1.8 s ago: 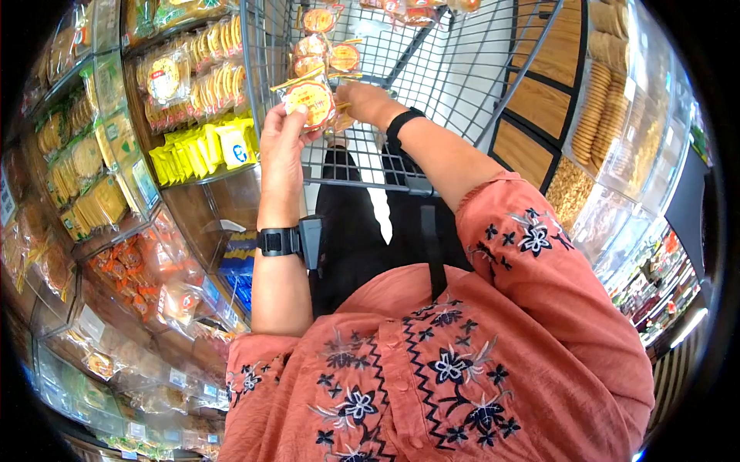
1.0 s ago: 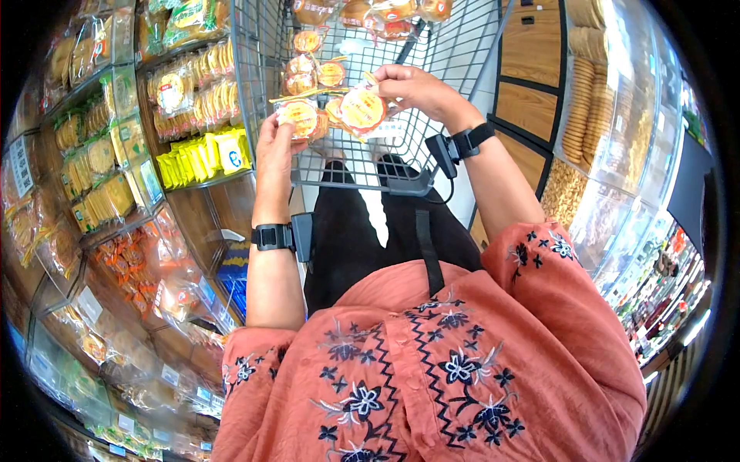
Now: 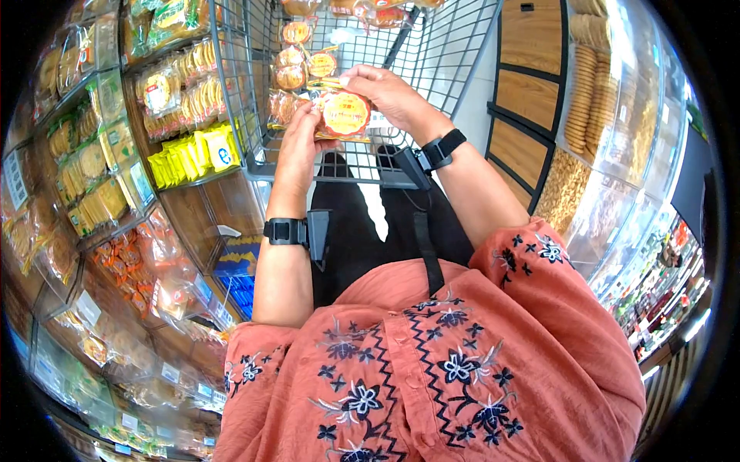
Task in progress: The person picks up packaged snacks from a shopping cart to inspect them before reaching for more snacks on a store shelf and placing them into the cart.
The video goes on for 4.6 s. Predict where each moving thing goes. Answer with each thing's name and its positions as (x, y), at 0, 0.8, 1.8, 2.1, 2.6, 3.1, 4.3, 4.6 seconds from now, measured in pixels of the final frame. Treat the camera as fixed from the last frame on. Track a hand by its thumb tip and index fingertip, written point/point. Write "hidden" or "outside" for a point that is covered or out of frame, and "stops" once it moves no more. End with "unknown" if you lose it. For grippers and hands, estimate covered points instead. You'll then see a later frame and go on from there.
round orange-label biscuit packet: (328, 115) (296, 110) (297, 103) (299, 93) (275, 99) (267, 197) hidden (13, 279)
round orange-label biscuit packet: (345, 113) (300, 110) (301, 104) (301, 93) hidden hidden hidden hidden
round orange-label biscuit packet: hidden (354, 106) (347, 74) (341, 52) (305, 85) (334, 184) hidden (13, 277)
left hand: (313, 109)/(320, 102) (287, 104)/(292, 101) (283, 102)/(289, 96) (284, 95)/(289, 90) (253, 117)/(260, 95) (229, 179)/(240, 137) unknown
right hand: (344, 80)/(339, 86) (358, 92)/(357, 81) (357, 72)/(365, 67) (363, 58)/(360, 46) (336, 86)/(335, 67) (307, 197)/(271, 148) (85, 168)/(120, 130) (113, 153)/(140, 139)

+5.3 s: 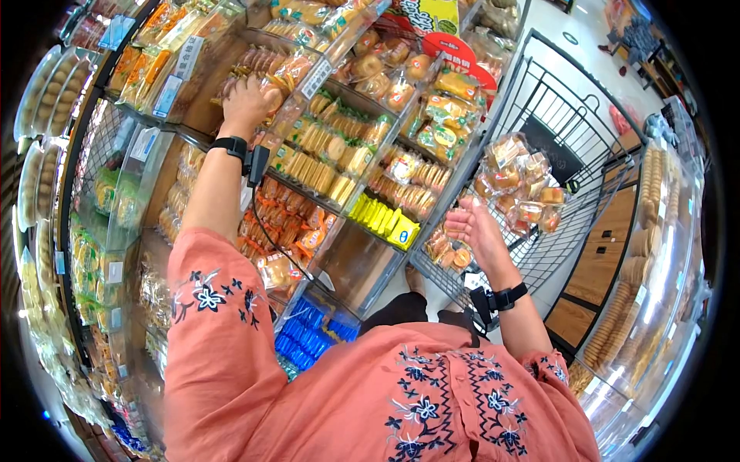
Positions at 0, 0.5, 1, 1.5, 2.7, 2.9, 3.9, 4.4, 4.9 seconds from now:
round orange-label biscuit packet: hidden hidden (478, 251) (455, 248) (475, 254) (465, 251) stops
round orange-label biscuit packet: hidden hidden hidden hidden hidden hidden (446, 248) (472, 237) (493, 243)
left hand: (277, 90)/(252, 75) (277, 94)/(255, 85) (470, 216)/(470, 216) (458, 261)/(458, 257) (464, 263)/(467, 245) (459, 255)/(452, 244) (456, 257)/(455, 246) (456, 256)/(452, 244) (453, 251)/(450, 243)
right hand: (479, 200)/(460, 203) (503, 213)/(485, 212) (513, 234)/(508, 232) (449, 244)/(455, 243) (482, 250)/(476, 253) (483, 242)/(475, 249) (443, 252)/(448, 243) (478, 243)/(474, 243) (500, 251)/(498, 247)

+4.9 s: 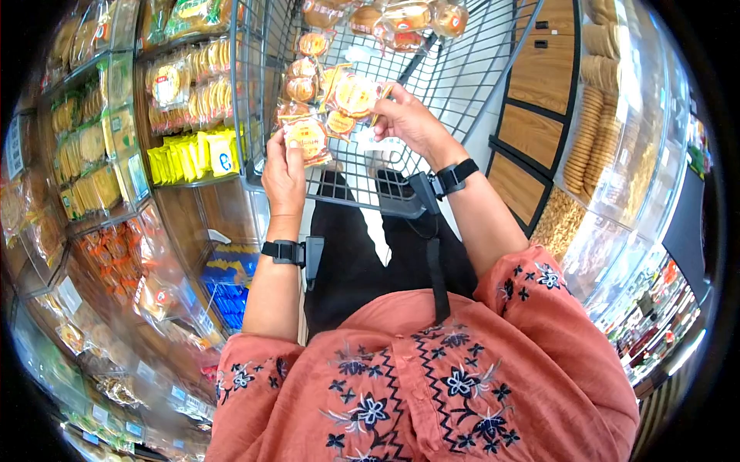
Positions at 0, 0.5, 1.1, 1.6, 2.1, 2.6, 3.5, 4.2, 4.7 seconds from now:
round orange-label biscuit packet: (305, 139) (303, 139) (310, 144) (297, 138) (303, 139) (302, 136) (324, 191) (133, 344) hidden
round orange-label biscuit packet: (354, 95) (353, 114) (317, 141) (302, 140) (308, 142) (306, 138) hidden hidden hidden
round orange-label biscuit packet: (340, 121) (340, 121) (340, 121) (340, 121) (333, 119) (328, 118) (336, 142) (162, 233) hidden
left hand: (293, 144)/(286, 132) (289, 143)/(284, 130) (301, 146)/(291, 131) (297, 148)/(273, 133) (303, 151)/(277, 135) (301, 147)/(278, 133) (281, 147)/(283, 114) (191, 233)/(156, 182) unknown
right hand: (371, 103)/(370, 94) (372, 116)/(361, 105) (332, 138)/(314, 116) (349, 96)/(355, 92) (338, 125)/(350, 115) (335, 119)/(342, 119) (360, 100)/(341, 82) (164, 212)/(164, 111) (151, 188)/(159, 125)

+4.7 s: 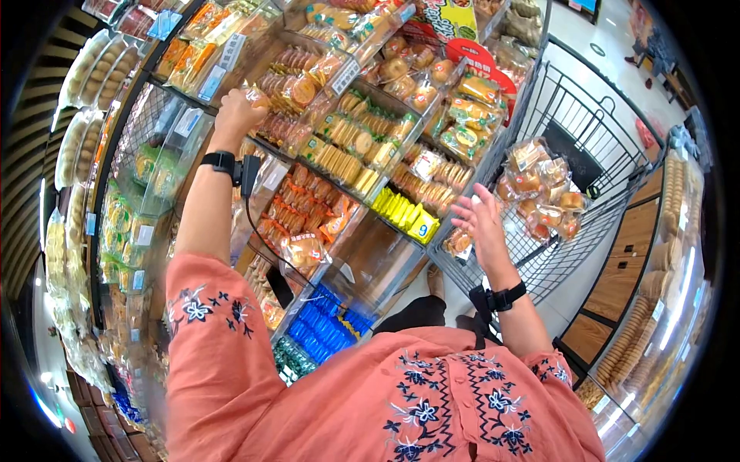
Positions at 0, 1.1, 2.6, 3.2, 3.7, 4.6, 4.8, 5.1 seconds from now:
round orange-label biscuit packet: (493, 205) (493, 205) (493, 205) (493, 205) (493, 205) (491, 203) (500, 207) (509, 210)
left hand: (261, 107)/(238, 96) (256, 109)/(242, 100) (383, 123)/(385, 114) (480, 259)/(478, 255) (479, 263)/(479, 259) (479, 262)/(479, 258) (480, 261)/(479, 257) (479, 254)/(477, 253)
right hand: (478, 199)/(473, 185) (453, 188)/(453, 182) (488, 223)/(482, 224) (508, 223)/(507, 223) (499, 212)/(507, 210) (494, 212)/(495, 214) (502, 209)/(502, 213) (522, 213)/(523, 213)

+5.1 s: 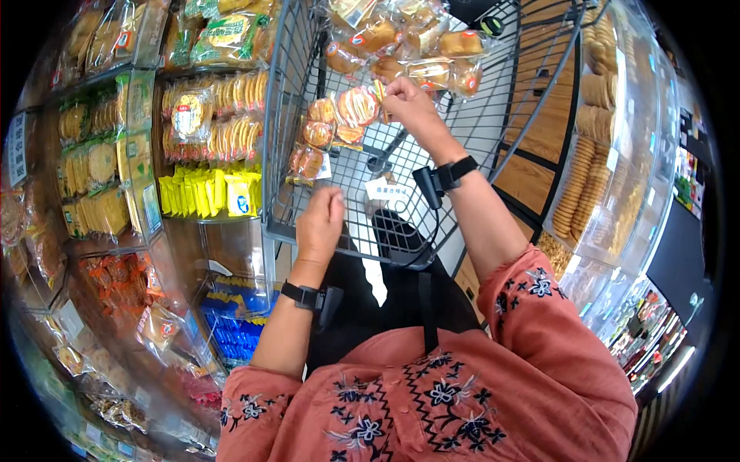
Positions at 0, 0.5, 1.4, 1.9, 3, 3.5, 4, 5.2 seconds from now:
round orange-label biscuit packet: (357, 106) (351, 170) (317, 177) (317, 187) (356, 243) (356, 241) (315, 205) (315, 202)
round orange-label biscuit packet: (323, 111) (323, 111) (319, 116) (340, 106) (399, 249) (361, 235) (319, 206) (318, 198)
round orange-label biscuit packet: (350, 132) (350, 132) (350, 132) (350, 132) (350, 132) (350, 132) (350, 132) (370, 164)
left hand: (338, 198)/(336, 195) (350, 160)/(350, 157) (300, 170)/(316, 165) (298, 179)/(314, 173) (335, 231)/(350, 214) (349, 226)/(349, 209) (306, 202)/(308, 190) (303, 200)/(300, 177)
right hand: (383, 100)/(385, 98) (356, 141)/(356, 144) (324, 114)/(331, 115) (351, 103)/(355, 106) (417, 227)/(395, 202) (363, 211)/(366, 201) (362, 133)/(369, 132) (396, 161)/(373, 153)

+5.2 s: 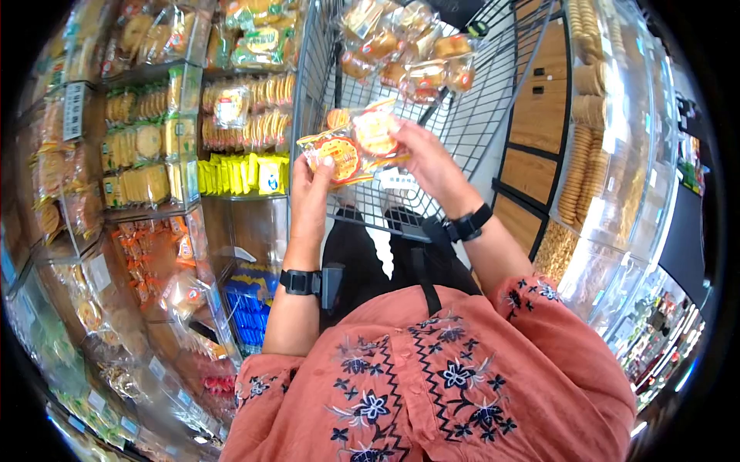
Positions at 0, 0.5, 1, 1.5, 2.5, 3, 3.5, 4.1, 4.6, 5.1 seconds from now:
round orange-label biscuit packet: (335, 158) (386, 182) (344, 214) (28, 248) (43, 228) (56, 225) (56, 215) (58, 215) (55, 221) hidden
round orange-label biscuit packet: (376, 131) (394, 175) (347, 207) (29, 244) hidden hidden hidden hidden hidden hidden
left hand: (326, 158)/(323, 146) (361, 192)/(355, 164) (359, 234)/(316, 178) (31, 254)/(13, 252) (47, 226)/(40, 230) (57, 228)/(53, 231) (56, 212)/(53, 218) (57, 211)/(52, 216) (49, 221)/(48, 220) (54, 266)/(33, 245)
right hand: (395, 126)/(379, 125) (419, 177)/(390, 158) (394, 218)/(353, 175) (426, 173)/(395, 141) (345, 167)/(338, 133) (354, 168)/(343, 141) (332, 175)/(328, 150) (340, 186)/(333, 164) (344, 192)/(336, 172) (424, 200)/(404, 183)

